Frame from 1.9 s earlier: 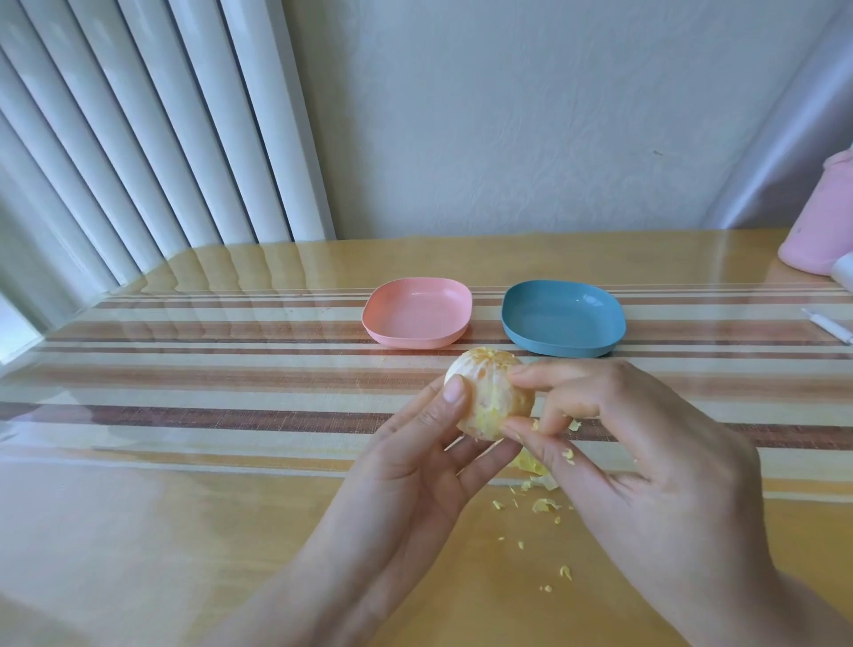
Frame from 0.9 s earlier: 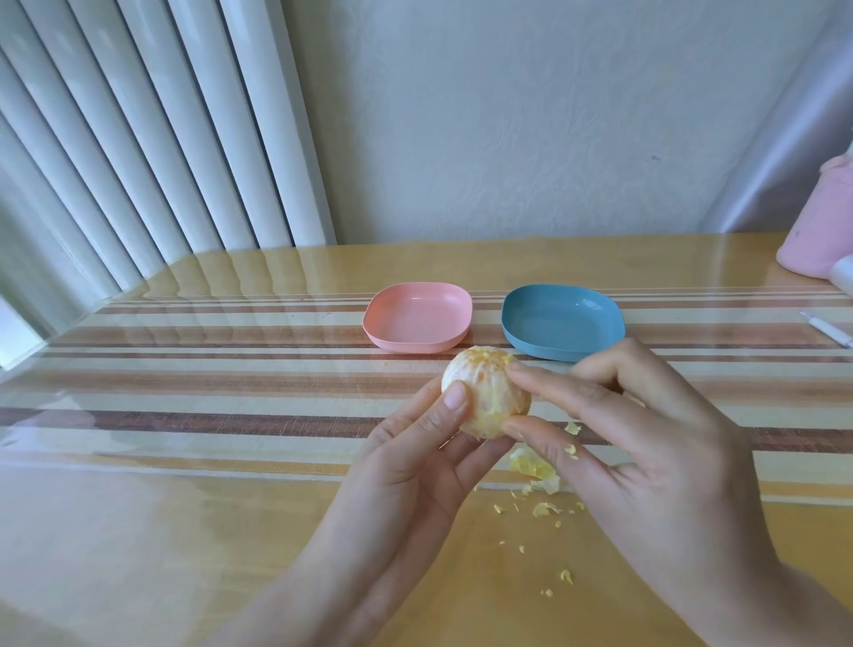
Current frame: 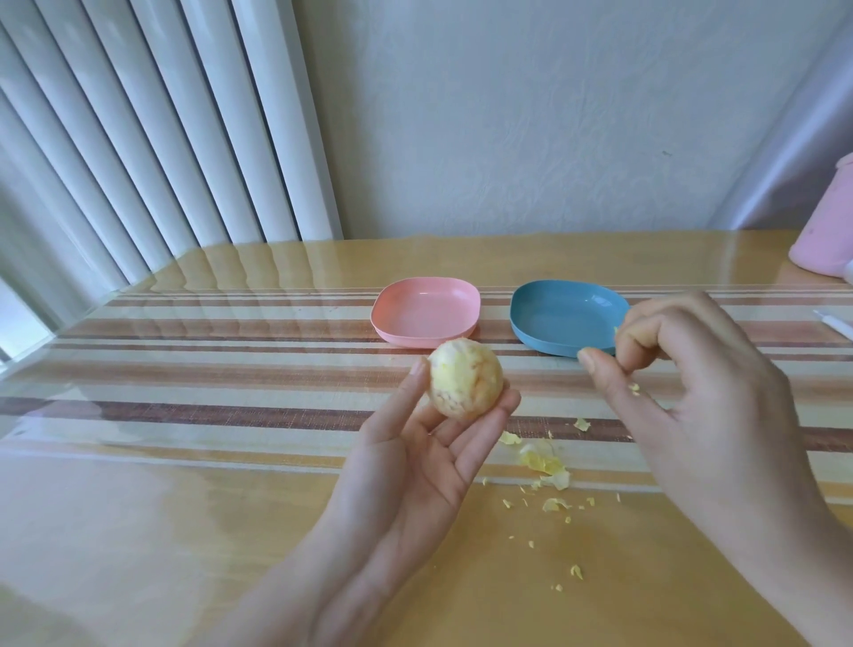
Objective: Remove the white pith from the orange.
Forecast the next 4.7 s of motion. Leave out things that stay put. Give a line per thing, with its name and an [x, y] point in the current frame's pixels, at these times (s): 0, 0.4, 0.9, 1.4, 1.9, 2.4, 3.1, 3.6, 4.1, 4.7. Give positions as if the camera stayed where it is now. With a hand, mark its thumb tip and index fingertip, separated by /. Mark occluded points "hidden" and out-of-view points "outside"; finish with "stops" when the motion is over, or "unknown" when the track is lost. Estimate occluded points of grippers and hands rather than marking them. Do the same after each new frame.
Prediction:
peeled orange: [464, 379] [453, 379] [458, 384] [490, 399] [503, 409] [506, 410] [499, 404] [498, 401] [505, 397] [490, 396]
left hand: [440, 355]/[501, 377] [428, 364]/[502, 385] [435, 368]/[513, 394] [464, 378]/[535, 410] [474, 385]/[538, 414] [473, 389]/[542, 421] [485, 399]/[536, 409] [477, 389]/[532, 406] [506, 406]/[522, 390] [477, 376]/[515, 383]
right hand: [595, 349]/[630, 370] [565, 409]/[587, 403] [543, 398]/[528, 390] [548, 397]/[547, 382] [540, 396]/[541, 398] [548, 402]/[565, 419] [533, 407]/[524, 367] [547, 399]/[553, 404] [608, 362]/[593, 373] [578, 390]/[529, 374]

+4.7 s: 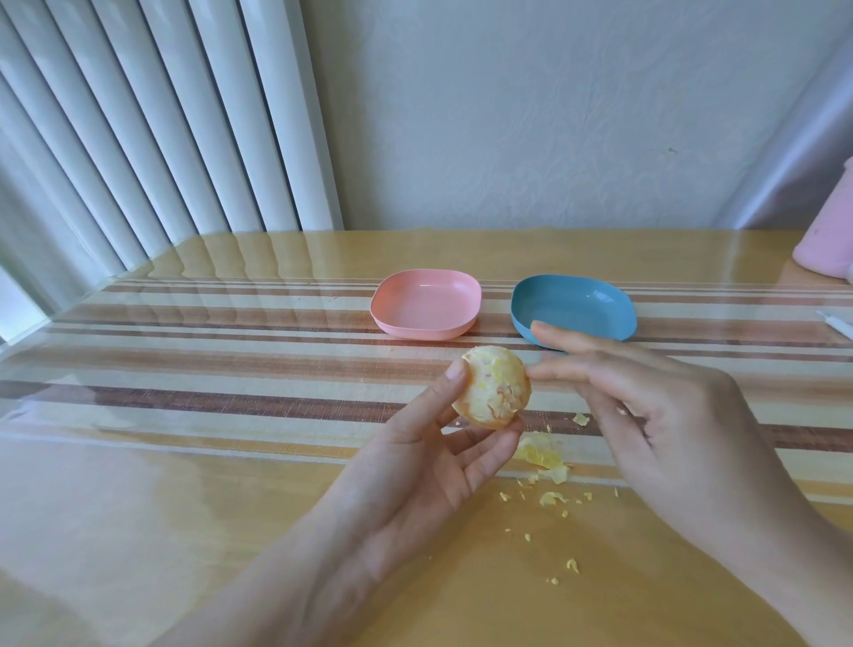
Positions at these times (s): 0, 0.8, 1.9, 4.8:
peeled orange: [490, 387] [504, 406] hidden hidden
left hand: [477, 366]/[516, 375] [497, 357]/[536, 411] unknown
right hand: [580, 384]/[531, 366] [527, 427]/[566, 425] unknown

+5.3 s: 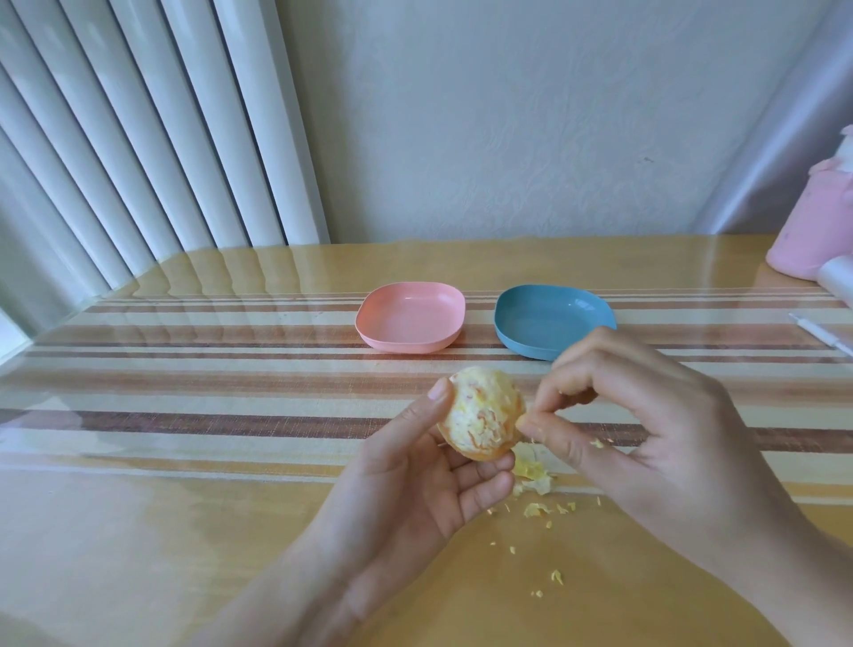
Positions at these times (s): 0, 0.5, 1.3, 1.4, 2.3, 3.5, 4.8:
peeled orange: [481, 412] [463, 397] [483, 414] [485, 416] [469, 404] [482, 417] [491, 444]
left hand: [466, 398]/[517, 397] [444, 382]/[491, 369] [476, 403]/[512, 401] [477, 405]/[514, 406] [485, 423]/[476, 363] [495, 464]/[498, 409] [521, 488]/[493, 444]
right hand: [529, 415]/[545, 419] [530, 424]/[522, 390] [521, 417]/[517, 404] [524, 412]/[520, 407] [572, 419]/[594, 395] [547, 390]/[543, 386] [544, 422]/[576, 439]

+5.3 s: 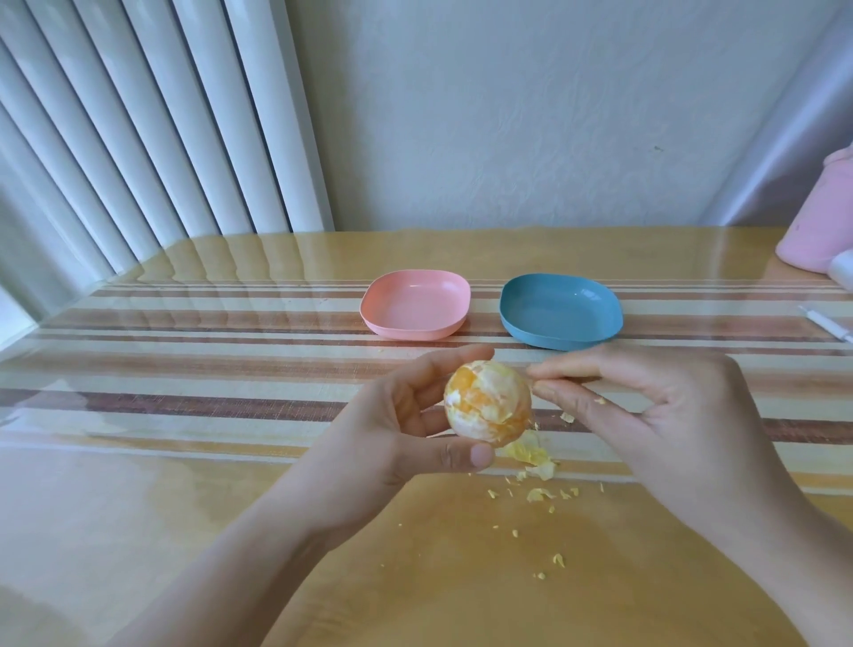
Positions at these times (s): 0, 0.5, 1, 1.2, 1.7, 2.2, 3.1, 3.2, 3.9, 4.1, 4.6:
peeled orange: [488, 402] [481, 398] [490, 415] [493, 421] [492, 418] [492, 418] [505, 431] [503, 433] [504, 434] [509, 441] [476, 392]
left hand: [491, 468]/[498, 365] [489, 426]/[498, 389] [504, 429]/[502, 415] [514, 436]/[498, 426] [514, 448]/[504, 420] [514, 456]/[503, 409] [504, 421]/[524, 443] [516, 422]/[531, 446] [509, 440]/[522, 440] [513, 468]/[521, 438] [473, 458]/[486, 362]
right hand: [532, 387]/[522, 373] [548, 384]/[528, 384] [542, 390]/[531, 392] [558, 392]/[556, 415] [557, 394]/[554, 415] [559, 393]/[554, 413] [540, 413]/[517, 386] [529, 401]/[514, 398] [529, 382]/[522, 395] [526, 381]/[523, 393] [556, 382]/[617, 387]

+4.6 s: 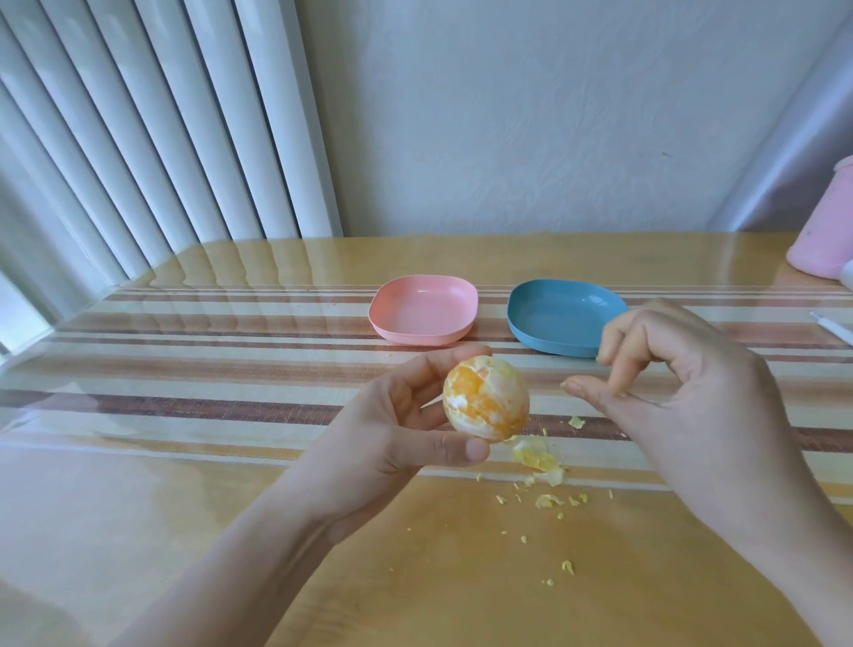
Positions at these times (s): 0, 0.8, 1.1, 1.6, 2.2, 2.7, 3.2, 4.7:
left hand: [483, 463]/[494, 367] [470, 448]/[499, 363] [492, 435]/[495, 355] [480, 447]/[492, 346] [484, 456]/[492, 344] [475, 444]/[488, 340] [477, 443]/[488, 348] [503, 456]/[506, 362]
right hand: [565, 388]/[626, 393] [551, 419]/[543, 414] [545, 427]/[549, 420] [551, 384]/[556, 404] [571, 394]/[542, 409] [566, 398]/[583, 410] [534, 419]/[532, 392] [529, 414]/[520, 406]

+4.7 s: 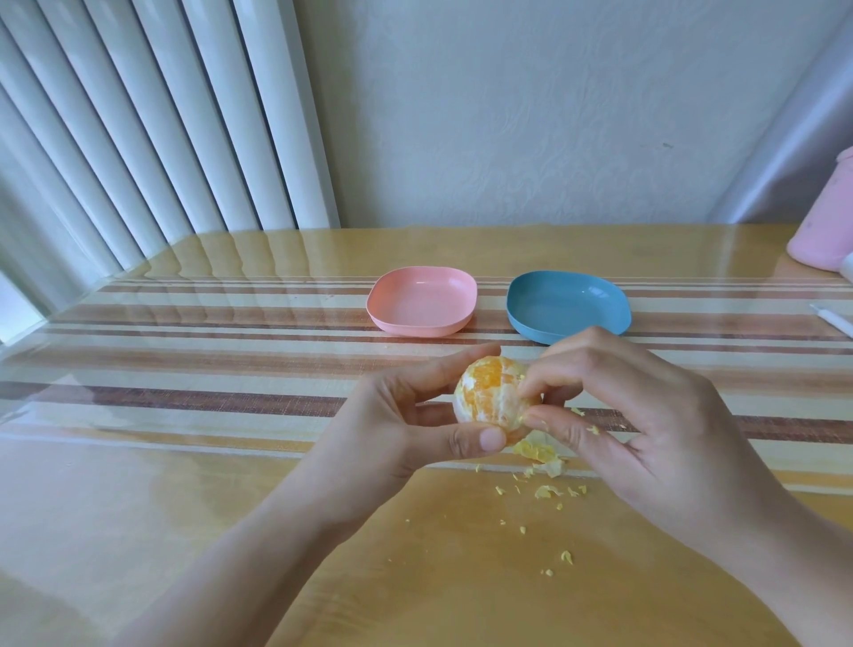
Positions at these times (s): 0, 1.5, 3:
peeled orange: [496, 399] [502, 395] [485, 376]
left hand: [503, 446]/[507, 353] [514, 437]/[532, 358] [491, 401]/[505, 345]
right hand: [529, 405]/[520, 397] [533, 390]/[525, 366] [539, 397]/[600, 403]

